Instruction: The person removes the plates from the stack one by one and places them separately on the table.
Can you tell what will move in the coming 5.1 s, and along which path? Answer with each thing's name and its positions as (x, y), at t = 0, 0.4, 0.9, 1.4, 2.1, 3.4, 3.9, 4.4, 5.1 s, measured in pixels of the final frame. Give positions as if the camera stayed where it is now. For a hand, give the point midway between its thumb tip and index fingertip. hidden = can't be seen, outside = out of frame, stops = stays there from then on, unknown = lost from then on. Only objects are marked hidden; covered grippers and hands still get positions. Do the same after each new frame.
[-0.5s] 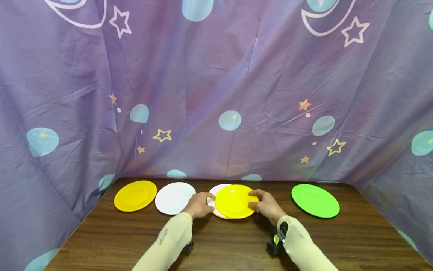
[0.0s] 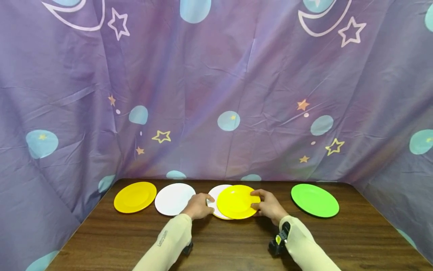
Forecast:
yellow plate: (239, 202) (245, 201) (256, 200) (264, 197) stops
right hand: (256, 199) (263, 198) (274, 198) (282, 197) (285, 199) (283, 194) (270, 192) (256, 195) (252, 202)

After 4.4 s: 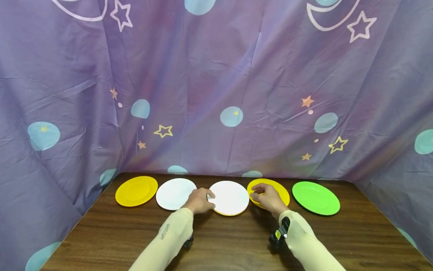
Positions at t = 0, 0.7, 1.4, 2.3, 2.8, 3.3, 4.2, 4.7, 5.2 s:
white plate: (229, 198) (229, 198) (227, 198) (227, 198) (228, 199) (231, 199) (234, 204) (242, 211) (257, 223)
right hand: (257, 192) (252, 198) (251, 201) (251, 200) (249, 200) (247, 200) (253, 203) (260, 208) (275, 218)

